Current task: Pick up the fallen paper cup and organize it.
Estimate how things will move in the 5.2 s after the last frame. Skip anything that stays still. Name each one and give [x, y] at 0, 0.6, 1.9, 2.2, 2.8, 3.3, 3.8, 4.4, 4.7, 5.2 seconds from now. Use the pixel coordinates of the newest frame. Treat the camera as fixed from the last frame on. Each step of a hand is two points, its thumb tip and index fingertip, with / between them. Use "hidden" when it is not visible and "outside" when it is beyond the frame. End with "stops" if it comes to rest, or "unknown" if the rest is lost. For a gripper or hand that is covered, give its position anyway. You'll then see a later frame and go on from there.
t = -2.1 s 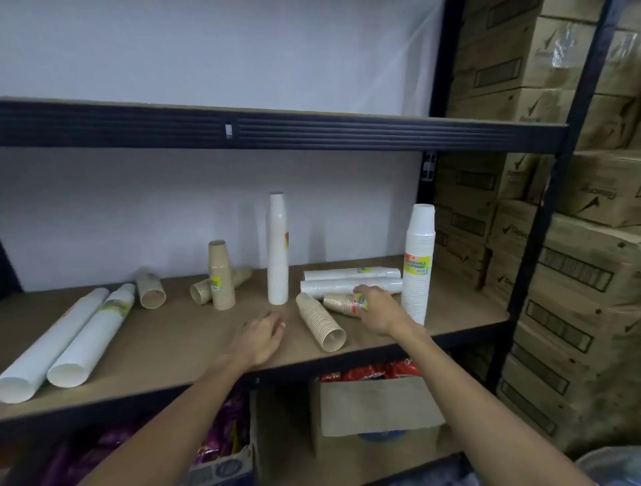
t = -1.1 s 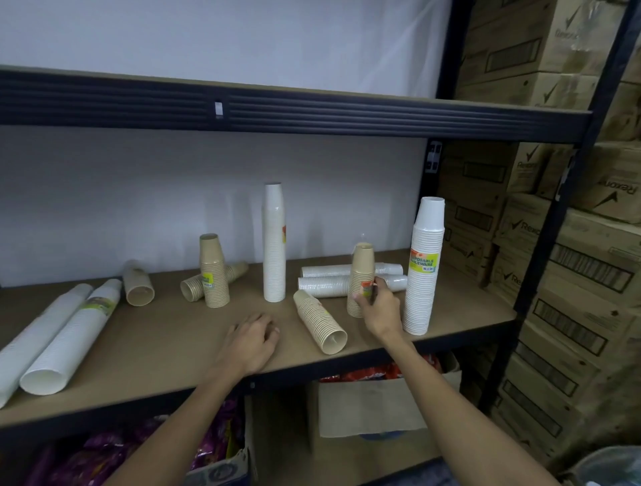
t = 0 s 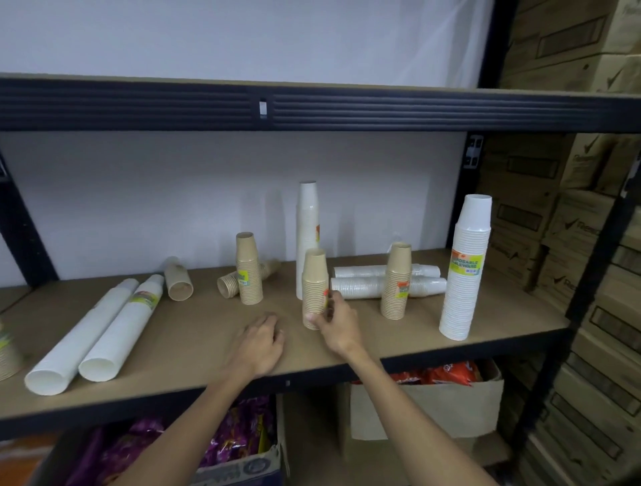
brown paper cup stack: [397, 281] [397, 281] [397, 281] [397, 281] [446, 279] stops
wide white paper cup stack: [466, 268] [467, 265] [486, 254] stops
tall white paper cup stack: [377, 288] [377, 288] [377, 288] [377, 288] [377, 288] [384, 285] [374, 291] [369, 256] [352, 246] [349, 245]
tall white paper cup stack: [380, 272] [380, 272] [380, 272] [380, 272] [380, 272] [380, 272] [380, 272] [380, 272] [380, 272] [397, 260]
left hand: [280, 328]/[278, 316] [282, 329]/[278, 320] [369, 343]/[368, 321] [370, 342]/[367, 317] [363, 341]/[363, 334] [305, 341]/[296, 340] stops
right hand: [306, 318]/[322, 298] [443, 310]/[457, 305] [464, 305]/[492, 290] [401, 303]/[425, 289] [424, 311]/[444, 309] [355, 288]/[362, 272] [353, 285]/[355, 300] [357, 286]/[368, 277] [345, 288]/[357, 263] [389, 272]/[400, 259]

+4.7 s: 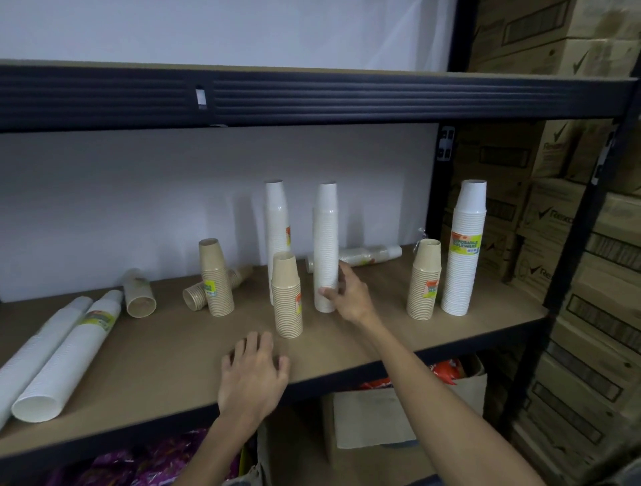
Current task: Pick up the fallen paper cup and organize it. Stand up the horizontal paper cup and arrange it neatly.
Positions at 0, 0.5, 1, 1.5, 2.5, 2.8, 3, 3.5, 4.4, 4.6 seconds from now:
tall white paper cup stack: [356, 257] [370, 262] [369, 263] [366, 230] [361, 240] stops
brown paper cup stack: [199, 295] [199, 295] [199, 295] [199, 295] [199, 295] [199, 295] [199, 295] [199, 295] [191, 298] [173, 303]
left hand: [281, 353]/[273, 351] [281, 355]/[274, 353] [283, 355]/[275, 353] [281, 357]/[273, 355] [222, 366]/[211, 354] [165, 369]/[159, 355] [165, 368]/[161, 353] [155, 368]/[146, 363] [137, 375]/[134, 372] [135, 377]/[130, 369]
right hand: [320, 292]/[332, 264] [367, 272]/[377, 257] [354, 250]/[362, 252] [353, 257]/[383, 219] [288, 348]/[291, 343] [201, 342]/[220, 318] [200, 316]/[232, 290] [190, 317]/[208, 305] [152, 326]/[165, 296] [144, 322]/[160, 322]

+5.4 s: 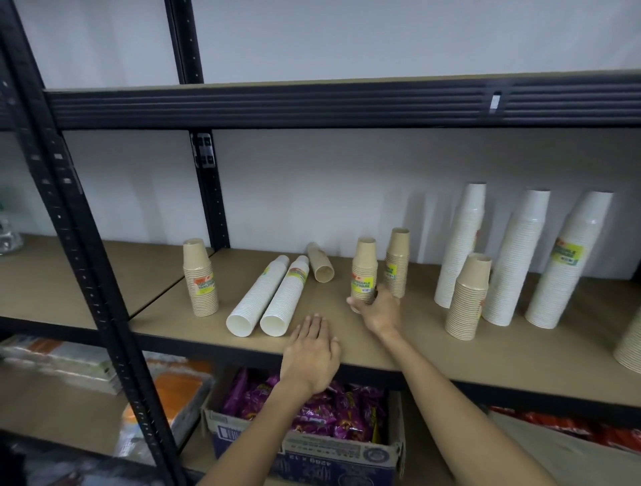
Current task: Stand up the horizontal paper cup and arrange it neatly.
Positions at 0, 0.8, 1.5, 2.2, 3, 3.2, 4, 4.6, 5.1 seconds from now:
brown paper cup stack: [319, 263] [320, 262] [317, 284] [324, 270] stops
tall white paper cup stack: [285, 296] [285, 296] [285, 296] [285, 296] [280, 244] [282, 243] [275, 242] stops
tall white paper cup stack: [258, 295] [258, 295] [258, 295] [258, 295] [258, 295] [258, 295] [245, 300] [236, 243] [234, 242]
left hand: [334, 335]/[324, 315] [307, 361]/[305, 344] [306, 368]/[303, 345] [280, 371]/[281, 350] [202, 327]/[198, 314] [202, 327]/[198, 312] [186, 315]/[176, 304] stops
right hand: [347, 299]/[367, 297] [317, 281]/[318, 258] [307, 288]/[317, 280] [318, 301]/[330, 297] [271, 282]/[286, 274] [272, 282]/[286, 270] [224, 300]/[244, 304] [229, 281]/[243, 263] [199, 314]/[211, 296]

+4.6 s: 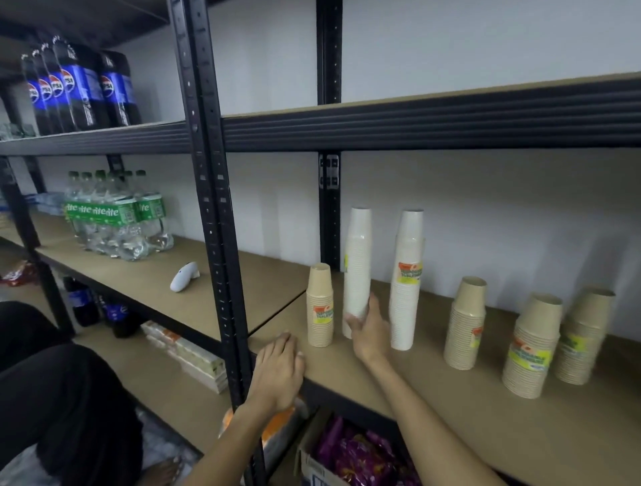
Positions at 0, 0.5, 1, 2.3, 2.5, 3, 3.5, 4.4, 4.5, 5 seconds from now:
left hand: [300, 348]/[294, 331] [298, 348]/[295, 331] [296, 348]/[293, 331] [298, 348]/[292, 328] [297, 348]/[291, 329] [298, 349]/[291, 330] [298, 350]/[292, 330] [381, 379]/[380, 354] [378, 379]/[374, 347] [379, 375]/[375, 344]
right hand: [348, 316]/[363, 297] [316, 348]/[328, 330] [304, 338]/[323, 329] [327, 337]/[365, 312] [332, 325]/[372, 303] [349, 325]/[356, 304] [335, 333]/[359, 313] [394, 347]/[426, 316] [395, 344]/[425, 314] [377, 339]/[405, 328]

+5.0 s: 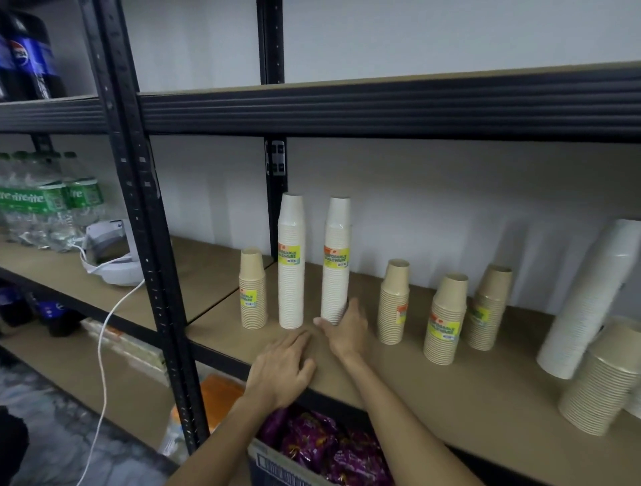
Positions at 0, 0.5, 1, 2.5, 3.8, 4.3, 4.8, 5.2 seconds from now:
brown paper cup stack: [602, 377] [602, 377] [602, 377] [602, 377] [602, 377] [602, 377] [602, 377] [543, 348]
left hand: [312, 354]/[311, 325] [311, 354]/[311, 328] [317, 364]/[320, 349] [361, 363]/[357, 350] [435, 387]/[439, 373] [436, 385]/[438, 370] [480, 397]/[484, 385] [480, 391]/[476, 367]
right hand: [315, 320]/[341, 309] [318, 322]/[337, 313] [331, 338]/[354, 319] [361, 329]/[394, 318] [474, 343]/[500, 337] [467, 331]/[482, 321] [609, 409]/outside [505, 374]/[541, 363]

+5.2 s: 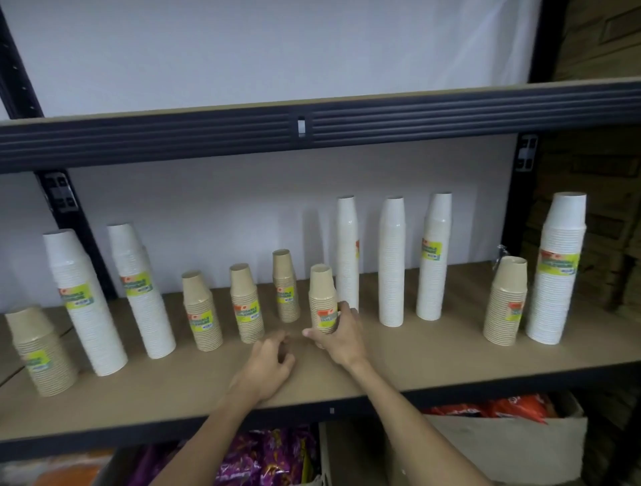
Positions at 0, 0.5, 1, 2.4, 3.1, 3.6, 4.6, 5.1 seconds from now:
tall white paper cup stack: [392, 262] [392, 262] [392, 262] [392, 262] [383, 259] [382, 260] [378, 263] [378, 263]
left hand: [291, 354]/[291, 336] [291, 358]/[294, 345] [291, 354]/[293, 339] [302, 359]/[304, 360] [360, 354]/[363, 333] [360, 354]/[364, 335] [409, 350]/[408, 329] [406, 350]/[406, 328]
right hand: [302, 333]/[329, 314] [292, 339]/[324, 319] [338, 310]/[359, 294] [331, 324]/[355, 299] [367, 316]/[391, 300] [364, 316]/[388, 294] [420, 302]/[451, 295] [420, 304]/[429, 289]

